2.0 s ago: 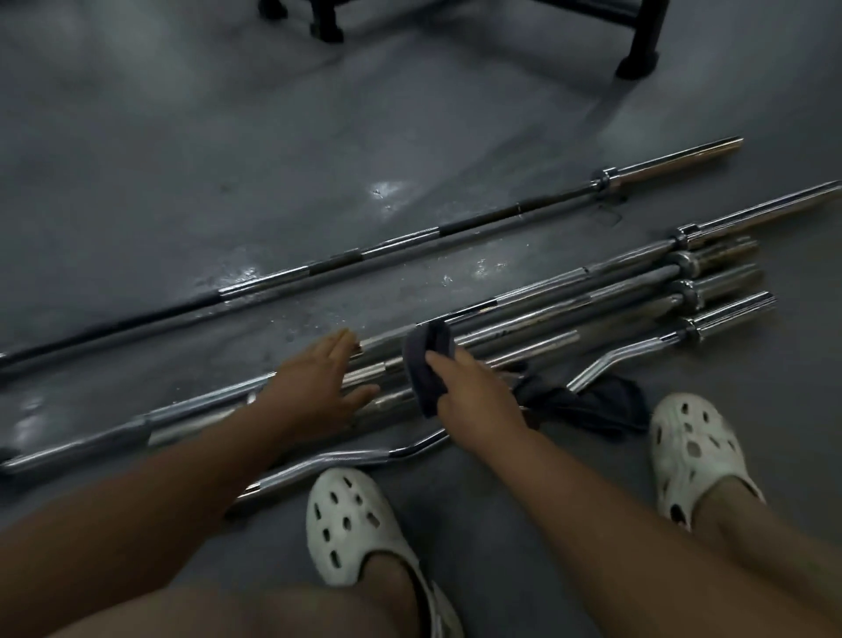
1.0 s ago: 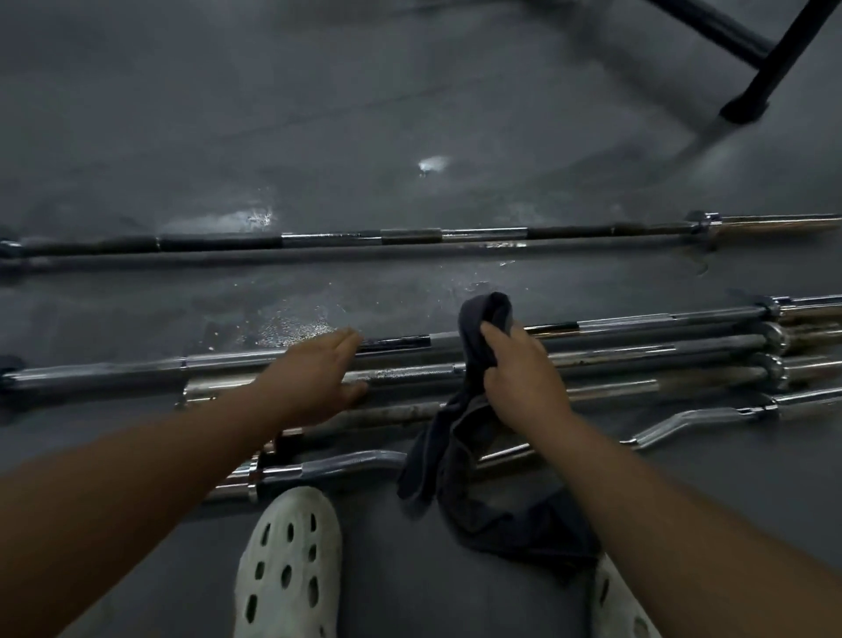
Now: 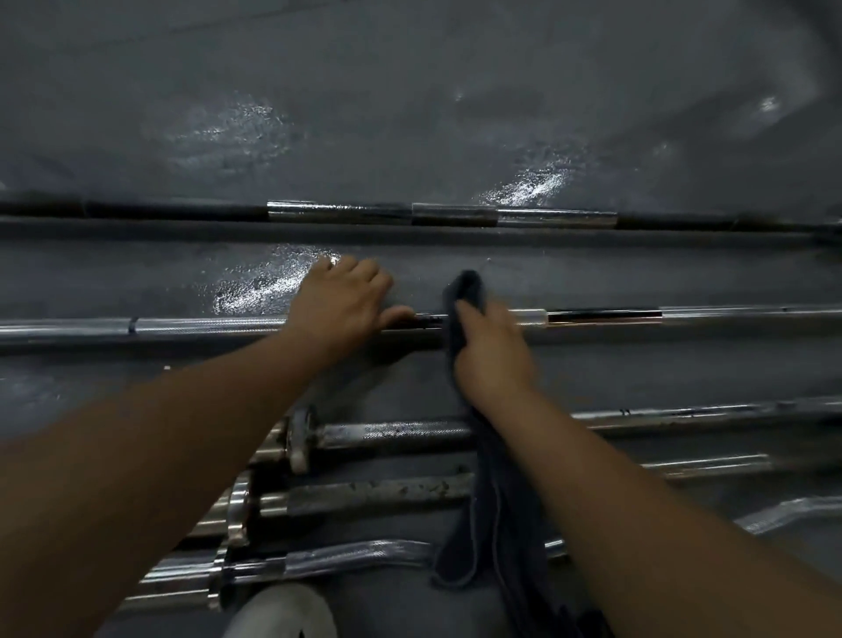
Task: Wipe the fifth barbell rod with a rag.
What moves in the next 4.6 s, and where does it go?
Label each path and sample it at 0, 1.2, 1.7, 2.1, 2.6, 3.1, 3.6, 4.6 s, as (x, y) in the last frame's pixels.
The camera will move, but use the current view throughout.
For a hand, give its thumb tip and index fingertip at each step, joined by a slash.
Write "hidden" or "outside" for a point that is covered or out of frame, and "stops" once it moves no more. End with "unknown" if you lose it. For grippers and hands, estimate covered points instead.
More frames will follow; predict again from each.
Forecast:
dark blue rag: (497, 480) (503, 465) (480, 472) (484, 483) (514, 457) (529, 450) (480, 478) (489, 471)
long straight chrome barbell rod: (507, 318) (501, 308) (502, 348) (504, 352) (501, 282) (504, 272) (511, 314) (518, 332)
left hand: (407, 308)/(370, 297) (378, 335)/(353, 304) (379, 373)/(358, 351) (395, 390)/(369, 339) (358, 312)/(339, 261) (338, 298)/(316, 269) (341, 366)/(323, 301) (351, 352)/(333, 319)
right hand: (466, 344)/(458, 300) (475, 335)/(464, 285) (443, 386)/(418, 333) (439, 384)/(417, 331) (478, 326)/(456, 274) (500, 306)/(494, 254) (447, 355)/(438, 305) (476, 372)/(464, 315)

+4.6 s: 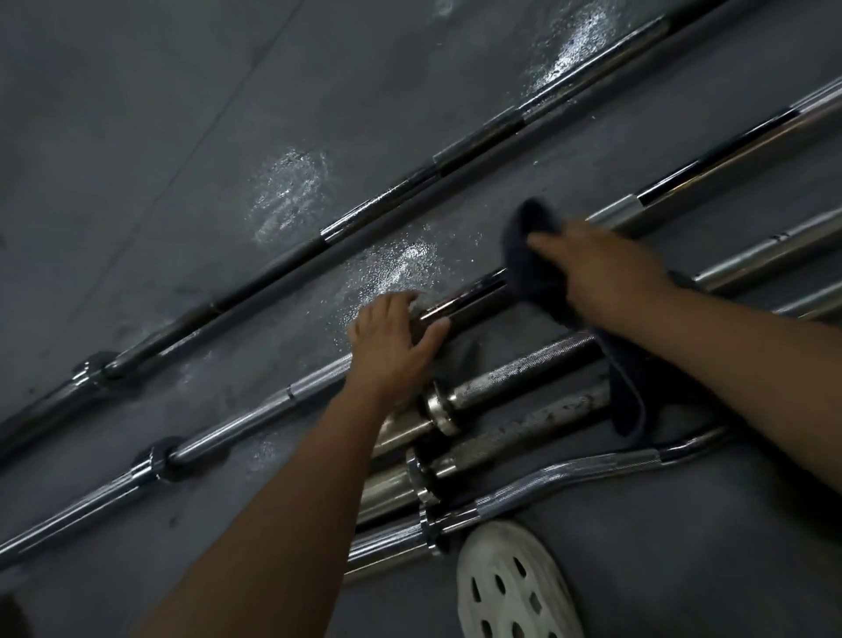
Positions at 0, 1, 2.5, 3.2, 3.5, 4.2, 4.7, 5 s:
dark blue rag: (631, 368) (627, 382) (674, 359) (569, 362) (595, 360) (649, 368) (642, 346) (604, 335)
long straight chrome barbell rod: (605, 218) (565, 182) (579, 221) (540, 169) (554, 191) (594, 245) (559, 186) (543, 169)
left hand: (442, 319)/(417, 299) (428, 287)/(399, 274) (400, 277)/(393, 309) (395, 292)/(376, 264) (399, 302)/(384, 285) (420, 356)/(422, 320) (407, 322)/(389, 270) (394, 297)/(380, 263)
right hand: (571, 280)/(533, 233) (507, 277)/(473, 240) (622, 247)/(590, 200) (428, 282)/(399, 253) (489, 254)/(470, 235) (576, 277)/(542, 243) (551, 232)/(524, 191) (498, 228)/(465, 203)

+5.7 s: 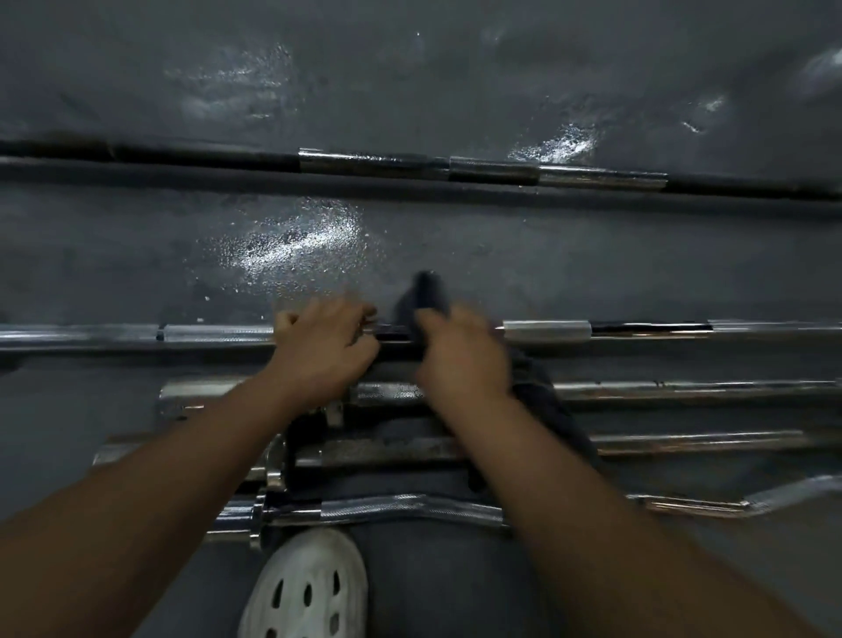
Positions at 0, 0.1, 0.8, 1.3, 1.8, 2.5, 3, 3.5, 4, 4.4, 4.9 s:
dark blue rag: (542, 408) (531, 399) (535, 418) (512, 423) (530, 379) (549, 415) (540, 399) (527, 417) (491, 416) (533, 415) (549, 398)
long straight chrome barbell rod: (546, 330) (548, 336) (545, 255) (542, 235) (546, 303) (541, 284) (538, 245) (539, 289) (551, 347) (542, 305) (541, 248)
left hand: (369, 337)/(376, 309) (356, 346)/(367, 310) (353, 293)/(352, 246) (356, 269)/(336, 238) (374, 304)/(371, 297) (343, 313)/(332, 275) (337, 283)/(320, 244) (337, 316)/(328, 288) (363, 363)/(370, 337) (356, 317)/(347, 285) (342, 289)/(333, 245)
right hand: (437, 347)/(425, 317) (402, 352)/(383, 317) (517, 288)/(515, 245) (479, 267)/(471, 228) (412, 329)/(401, 287) (550, 306)/(541, 265) (526, 281)/(527, 234) (526, 301)/(526, 273) (500, 345)/(488, 325) (558, 319)/(560, 286) (583, 276)/(585, 232)

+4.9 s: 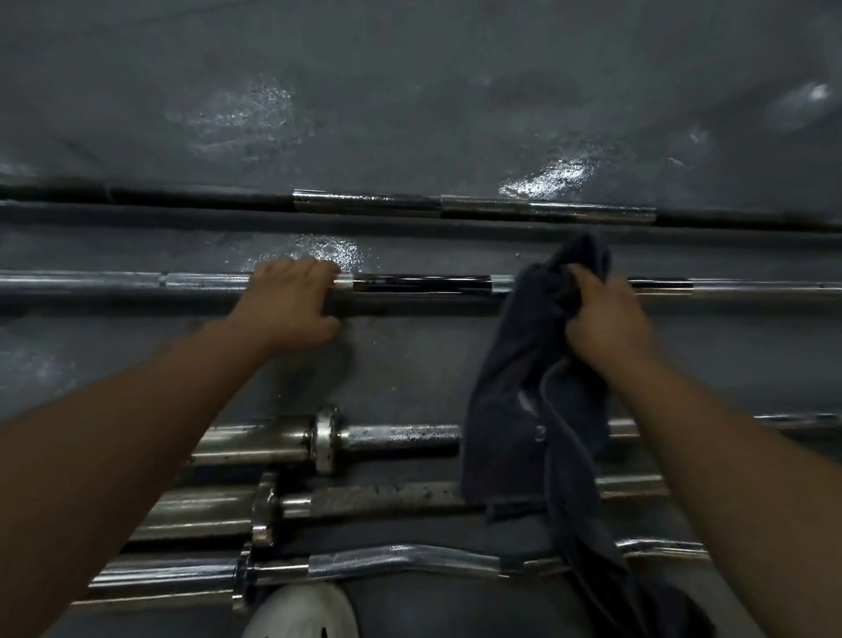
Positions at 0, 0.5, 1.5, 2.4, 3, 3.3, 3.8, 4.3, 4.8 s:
dark blue rag: (546, 434) (510, 439) outside outside (337, 490) (292, 446) (281, 420) (303, 443) (294, 534)
long straight chrome barbell rod: (533, 284) (534, 308) (525, 355) (525, 355) (521, 326) (493, 272) (495, 250) (506, 310) (497, 376)
left hand: (335, 325)/(326, 281) (314, 356)/(327, 296) outside outside (132, 382)/(149, 334) (134, 307)/(150, 264) (156, 291)/(143, 266) (141, 320)/(141, 305) (83, 427)/(113, 378)
right hand: (576, 310)/(577, 266) (486, 330)/(480, 295) unknown

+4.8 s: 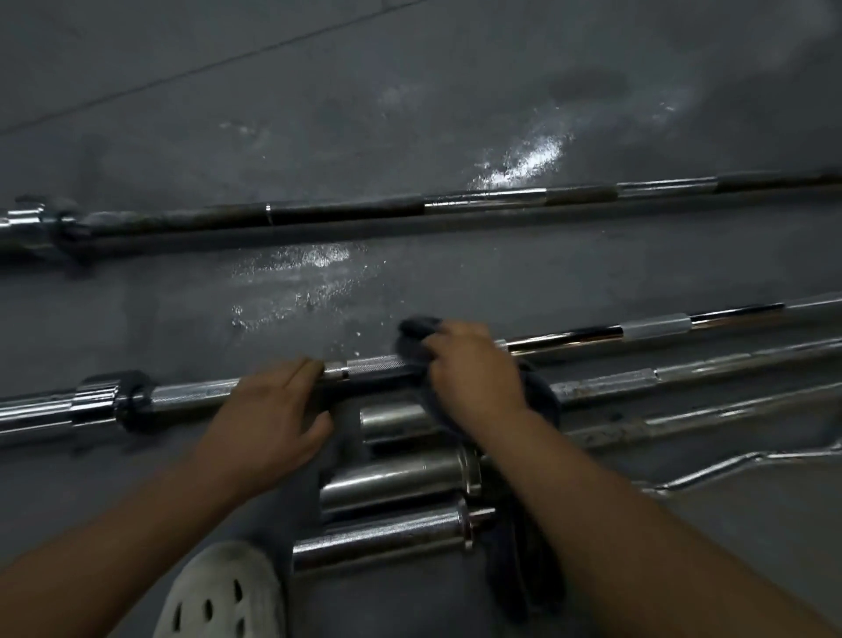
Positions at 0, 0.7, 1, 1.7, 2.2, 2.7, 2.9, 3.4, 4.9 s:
dark blue rag: (507, 480) (511, 390) (459, 399) (499, 390) (501, 455) (507, 406) (474, 400) (463, 396) (448, 381)
long straight chrome barbell rod: (655, 328) (636, 268) (624, 230) (639, 272) (653, 328) (641, 274) (637, 256) (634, 254) (635, 262)
left hand: (323, 415)/(315, 376) (330, 335)/(315, 288) (338, 298)/(321, 261) (329, 340)/(325, 298) (347, 435)/(336, 372) (345, 342)/(323, 301) (336, 326)/(324, 283) (325, 341)/(319, 290) (354, 298)/(337, 292)
right hand: (441, 357)/(427, 345) (557, 291)/(549, 266) (408, 271)/(392, 255) (533, 298)/(522, 277) (494, 355)/(481, 340) (507, 306)/(496, 280) (435, 297)/(418, 269) (423, 305)/(405, 278) (406, 277)/(418, 273)

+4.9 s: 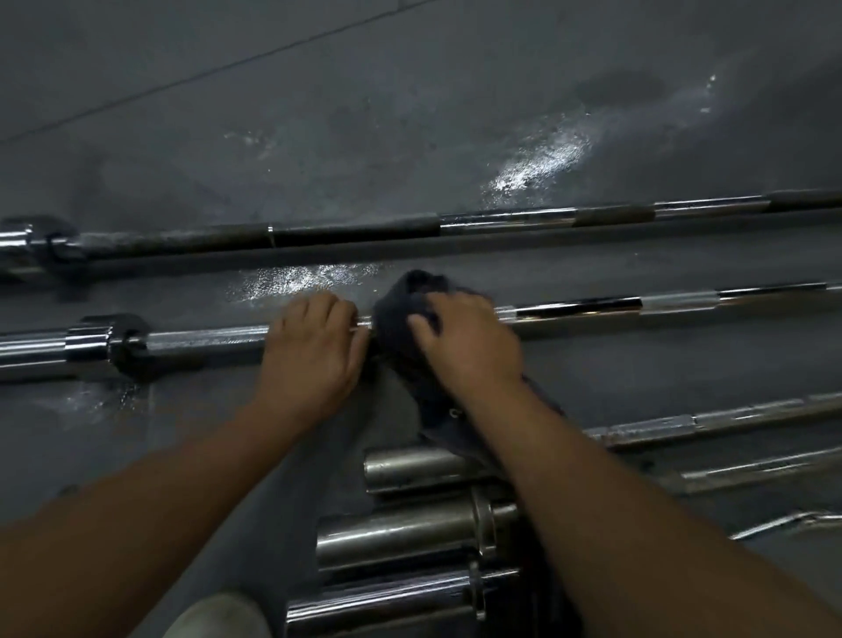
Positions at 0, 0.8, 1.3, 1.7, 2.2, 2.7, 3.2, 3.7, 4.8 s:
dark blue rag: (460, 428) (454, 423) (530, 434) (462, 416) (515, 410) (551, 458) outside outside (312, 545)
long straight chrome barbell rod: (679, 301) (684, 323) (693, 372) (676, 307) (677, 307) (700, 370) (719, 413) (719, 413) (647, 349)
left hand: (360, 332)/(342, 322) (349, 384)/(342, 345) (359, 440)/(348, 386) (348, 388)/(325, 329) (334, 367)/(324, 328) (330, 460)/(334, 384) (168, 592)/(181, 467) unknown
right hand: (417, 311)/(431, 304) (469, 337)/(465, 329) (405, 403)/(400, 390) (466, 329)/(457, 320) (527, 312)/(523, 314) (421, 415)/(403, 389) outside/(232, 629) unknown

